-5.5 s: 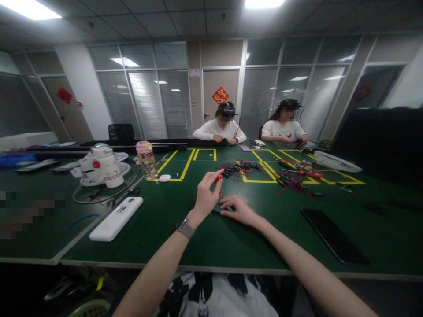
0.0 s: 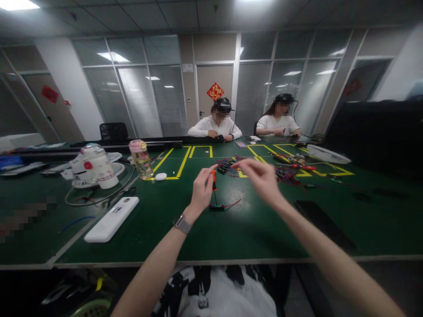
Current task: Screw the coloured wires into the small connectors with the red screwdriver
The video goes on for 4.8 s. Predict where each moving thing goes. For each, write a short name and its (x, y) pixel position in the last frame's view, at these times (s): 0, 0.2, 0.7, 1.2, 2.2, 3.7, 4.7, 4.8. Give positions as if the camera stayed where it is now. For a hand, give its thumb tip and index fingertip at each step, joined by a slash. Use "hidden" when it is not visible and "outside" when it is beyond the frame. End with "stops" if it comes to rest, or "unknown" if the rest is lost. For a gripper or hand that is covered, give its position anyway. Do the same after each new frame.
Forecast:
right hand: (230, 178)/(227, 176) (218, 206)/(217, 196) (219, 209)/(217, 206) (218, 209)/(216, 206) (218, 209)/(217, 206) (219, 209)/(217, 206) (216, 193)/(218, 184) (215, 189)/(219, 180)

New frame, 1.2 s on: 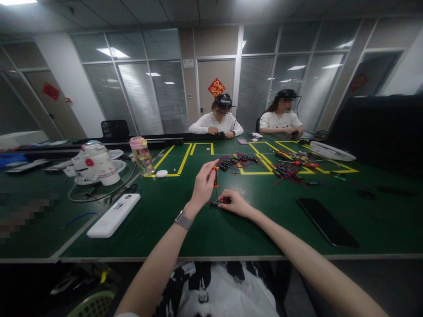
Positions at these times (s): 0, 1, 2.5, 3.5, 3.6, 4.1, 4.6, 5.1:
right hand: (218, 206)/(217, 203) (219, 206)/(217, 203) (219, 206)/(218, 203) (217, 190)/(218, 181) (216, 186)/(220, 177) (218, 186)/(218, 180) (215, 185)/(217, 177) (214, 187)/(215, 180)

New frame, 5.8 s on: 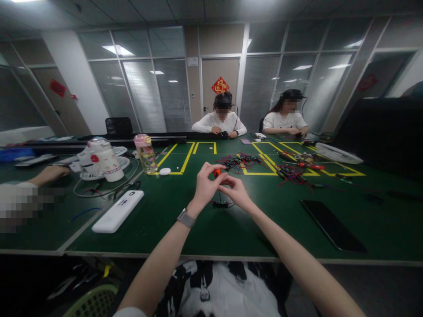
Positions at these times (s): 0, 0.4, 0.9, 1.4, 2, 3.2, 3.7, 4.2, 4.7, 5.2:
right hand: (216, 186)/(218, 183) (217, 186)/(218, 180) (219, 190)/(217, 181) (222, 207)/(221, 203) stops

